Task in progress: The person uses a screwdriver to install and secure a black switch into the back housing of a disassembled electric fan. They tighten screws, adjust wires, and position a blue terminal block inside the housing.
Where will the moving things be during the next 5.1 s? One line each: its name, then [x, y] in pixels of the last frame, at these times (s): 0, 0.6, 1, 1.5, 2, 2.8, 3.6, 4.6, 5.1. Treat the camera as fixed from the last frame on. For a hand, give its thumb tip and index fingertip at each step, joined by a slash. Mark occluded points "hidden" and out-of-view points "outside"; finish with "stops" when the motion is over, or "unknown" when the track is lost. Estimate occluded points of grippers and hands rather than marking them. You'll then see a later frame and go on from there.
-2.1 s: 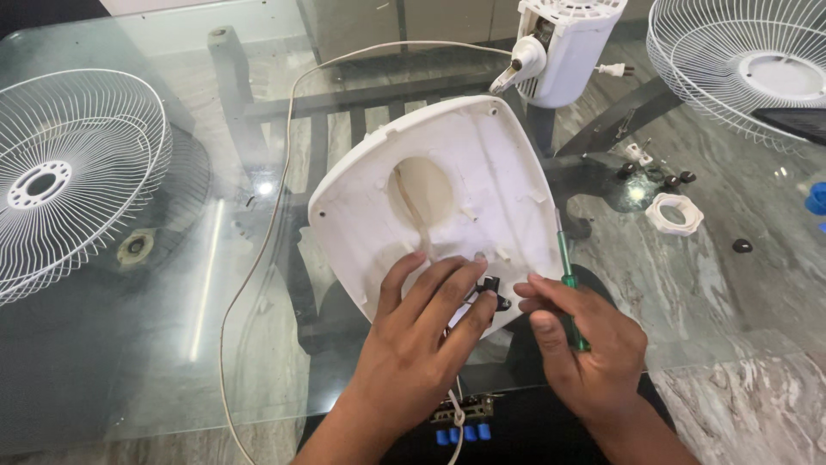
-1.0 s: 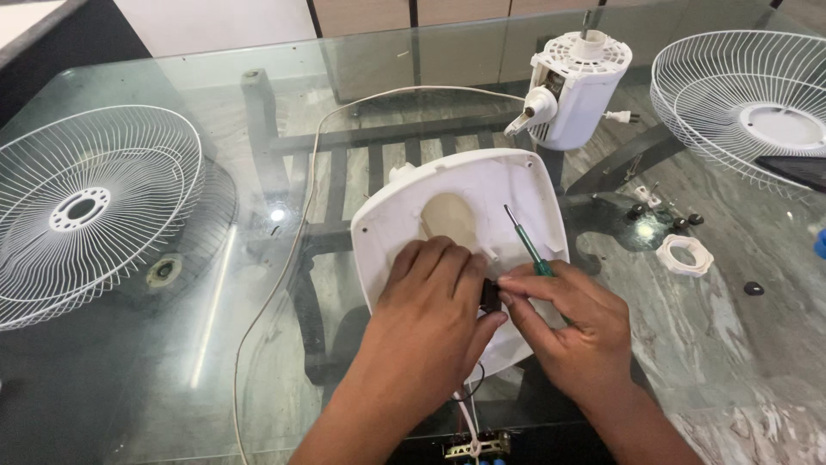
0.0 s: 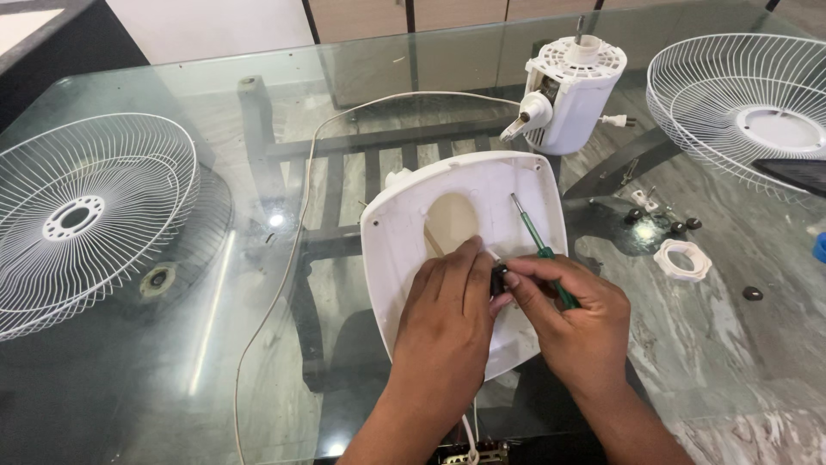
white plastic fan base housing: [466, 261] [464, 258] [455, 259] [453, 257] [447, 255] [437, 253] [438, 253] [433, 249] [428, 243]
green-handled screwdriver: [545, 252] [544, 247] [539, 245] [537, 244] [529, 238] [552, 274] [535, 297] [519, 291] [520, 280]
small black switch with wires: [498, 280] [496, 272] [492, 268] [488, 273] [480, 266] [470, 267] [470, 265] [467, 259] [457, 252]
left hand: [504, 299]/[486, 256] [502, 293]/[478, 245] [501, 287]/[474, 239] [501, 290]/[476, 257] [489, 281]/[465, 252] [481, 275]/[455, 248] [476, 274]/[456, 248] [474, 269]/[454, 244] [463, 261]/[441, 235]
right hand: [512, 278]/[512, 261] [508, 272]/[513, 256] [505, 270]/[510, 252] [504, 270]/[507, 253] [499, 264]/[499, 247] [543, 301]/[557, 257] [536, 317]/[556, 288] [518, 312]/[540, 289] [518, 301]/[542, 283]

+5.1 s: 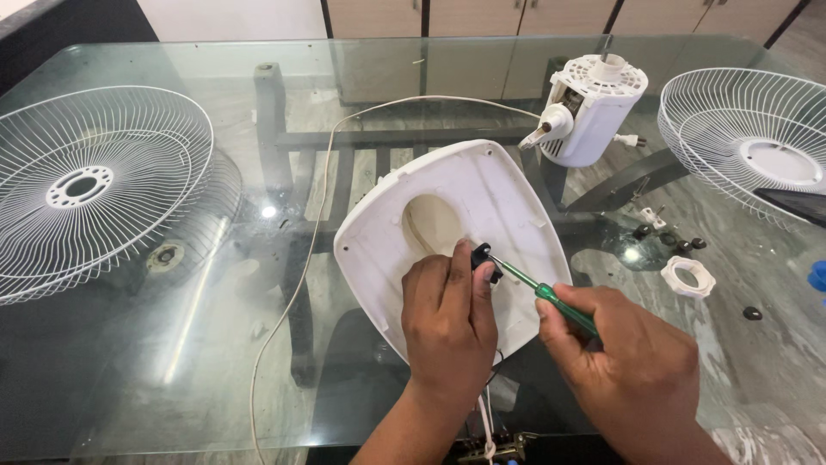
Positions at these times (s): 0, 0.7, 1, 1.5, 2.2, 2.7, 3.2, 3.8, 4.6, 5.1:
white plastic fan base housing: [454, 249] [450, 250] [450, 251] [446, 249] [446, 247] [446, 248] [443, 251] [439, 254] [431, 253] [437, 266]
green-handled screwdriver: [543, 292] [532, 289] [527, 293] [530, 280] [524, 275] [521, 273] [514, 268] [506, 269] [514, 268] [494, 271]
small black switch with wires: [483, 260] [480, 256] [478, 255] [472, 251] [467, 246] [464, 243] [458, 243] [453, 244] [439, 249] hidden
left hand: [488, 270]/[468, 242] [485, 265]/[465, 240] [484, 265]/[464, 239] [477, 262]/[455, 237] [471, 256]/[451, 233] [467, 254]/[445, 232] [460, 255]/[441, 234] [457, 256]/[437, 235] [440, 256]/[423, 237] [435, 268]/[427, 237]
right hand: [540, 313]/[565, 296] [532, 307]/[547, 292] [523, 307]/[544, 284] [529, 296]/[546, 274] [525, 295]/[544, 279] [523, 295]/[540, 272] [512, 284]/[534, 253] [497, 282]/[518, 266] [518, 268]/[526, 275] [486, 276]/[513, 265]

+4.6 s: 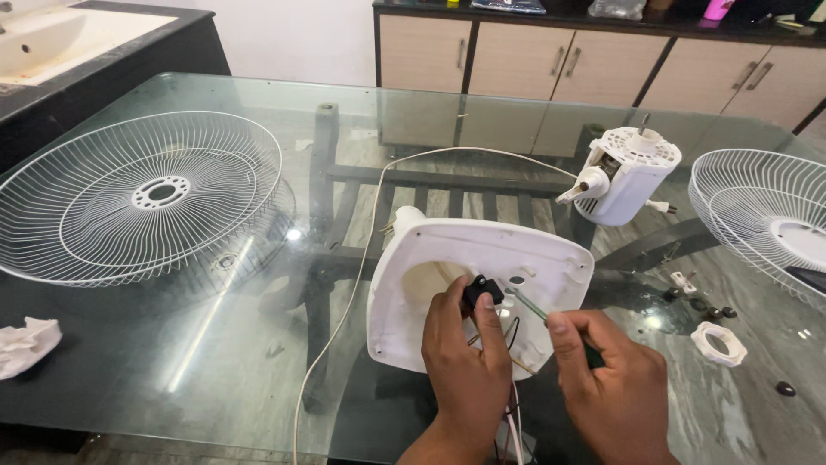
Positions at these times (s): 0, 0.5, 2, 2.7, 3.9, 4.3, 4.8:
white plastic fan base housing: [475, 294] [477, 308] [454, 308] [456, 308] [433, 265] [471, 216] [482, 217]
green-handled screwdriver: [550, 319] [529, 320] [535, 375] [534, 362] [654, 284] [675, 290] [719, 286]
small black switch with wires: [483, 292] hidden [497, 389] [491, 393] [468, 340] [498, 278] [494, 270]
terminal block with blue buttons: outside outside outside outside hidden [492, 391] [501, 386]
left hand: [484, 298]/[468, 279] [476, 309]/[472, 280] [491, 413]/[496, 370] [486, 416]/[490, 372] [455, 355]/[471, 330] [491, 293]/[502, 270] [507, 291]/[500, 254]
right hand: [554, 320]/[560, 327] [522, 323]/[547, 316] [523, 381]/[538, 365] [525, 371]/[513, 354] [638, 290]/[648, 286] [659, 298]/[664, 288] [692, 277]/[697, 274]

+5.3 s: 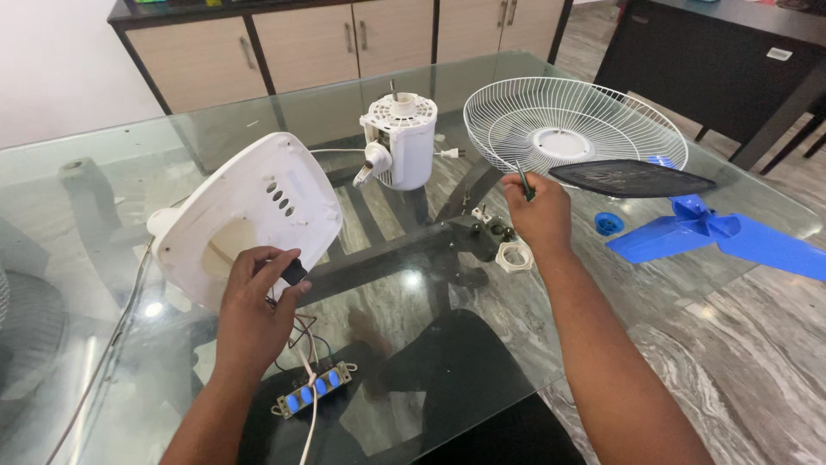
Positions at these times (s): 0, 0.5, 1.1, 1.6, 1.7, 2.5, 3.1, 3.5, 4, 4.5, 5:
white plastic fan base housing: [249, 225] [251, 226] [240, 221] [227, 212] [226, 214] [241, 220] stops
green-handled screwdriver: [525, 183] [512, 206] [447, 211] [331, 223] [348, 214] [352, 215] [347, 218] [345, 221] [334, 230] [332, 235] [328, 239]
small black switch with wires: [293, 271] [297, 274] [290, 270] [284, 256] [279, 257] [280, 257] [281, 256] [286, 257] stops
left hand: [304, 289]/[295, 255] [307, 294]/[273, 236] [303, 287]/[282, 244] [302, 270]/[268, 236] [290, 274]/[272, 238] [281, 270]/[276, 242] [283, 270]/[280, 244] [305, 275]/[274, 241] [301, 270]/[274, 232] [311, 271]/[281, 248] [304, 272]/[287, 247]
right hand: [512, 188]/[508, 181] [498, 221]/[508, 214] [423, 210]/[430, 200] [293, 229]/[300, 217] [316, 226]/[323, 214] [323, 228]/[321, 221] [317, 235]/[317, 227] [314, 234]/[314, 230] [306, 250]/[305, 245] [303, 258]/[304, 254] [300, 261]/[302, 252]

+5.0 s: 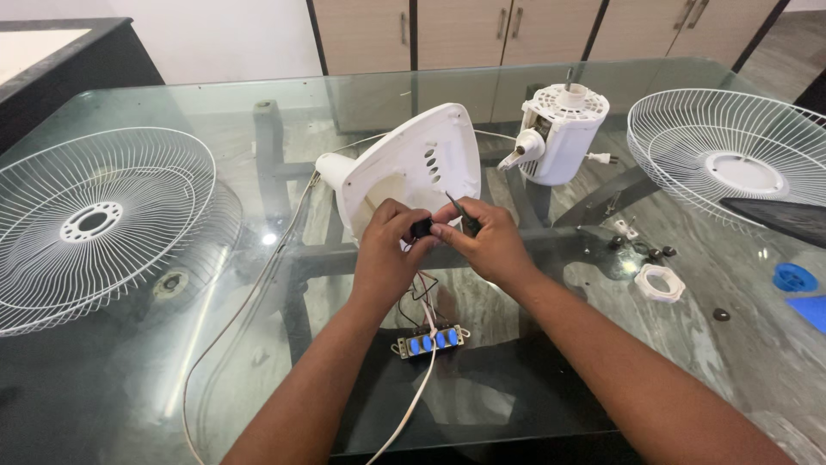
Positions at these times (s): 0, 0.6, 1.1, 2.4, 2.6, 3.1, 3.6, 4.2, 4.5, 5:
white plastic fan base housing: [409, 177] [409, 177] [409, 177] [409, 177] [409, 177] [409, 177] [409, 177] [424, 185] stops
green-handled screwdriver: [465, 217] [464, 221] [463, 221] [460, 220] [464, 216] [460, 216] [458, 195] [466, 197] [463, 193] [465, 188]
small black switch with wires: [421, 229] [425, 234] [427, 234] [433, 231] [430, 229] [425, 226] [425, 205] stops
left hand: [435, 243]/[426, 216] [439, 248]/[427, 222] [442, 248]/[433, 219] [437, 247]/[430, 206] [561, 361]/[579, 309] [557, 459]/[574, 394] [436, 141]/[404, 106] [420, 155]/[407, 166] [422, 159]/[412, 163] [409, 207]/[409, 155]
right hand: [435, 231]/[437, 223] [437, 234]/[442, 220] [437, 232]/[444, 222] [442, 231]/[446, 220] [441, 232]/[447, 213] [441, 223]/[438, 209] [437, 202]/[434, 192] [435, 202]/[431, 190] [433, 199]/[431, 188] [437, 198]/[457, 178]

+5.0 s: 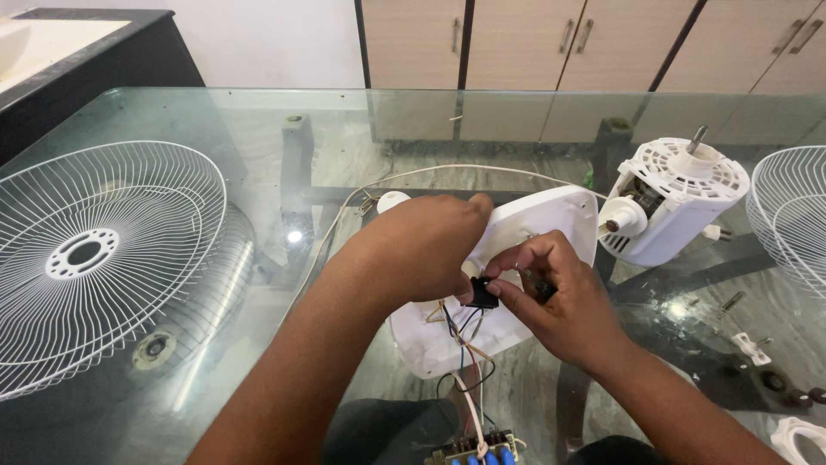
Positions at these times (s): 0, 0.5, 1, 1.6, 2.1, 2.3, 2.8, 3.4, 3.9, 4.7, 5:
white plastic fan base housing: [490, 278] [495, 274] [513, 267] [499, 254] [488, 252] [485, 251] [471, 264] [469, 259] stops
green-handled screwdriver: [538, 280] [531, 269] [528, 269] [524, 268] [533, 261] [578, 269] [585, 240] [518, 282] stops
small black switch with wires: [481, 293] [478, 285] [485, 281] [489, 277] [477, 273] [475, 268] [468, 267] stops
left hand: [460, 302]/[466, 230] [457, 307]/[473, 224] [489, 252]/[488, 193] [495, 309]/[473, 258] [486, 291]/[472, 258] [484, 285]/[465, 257] [478, 280]/[455, 256] [471, 278]/[449, 249] stops
right hand: [496, 286]/[528, 265] [493, 282]/[494, 264] [497, 273]/[497, 255] [496, 269]/[493, 255] [490, 267]/[491, 253] [519, 248]/[535, 231] [553, 232]/[560, 230] [517, 286]/[514, 269] [521, 303]/[517, 283] [518, 296]/[515, 271] [517, 295]/[514, 269]

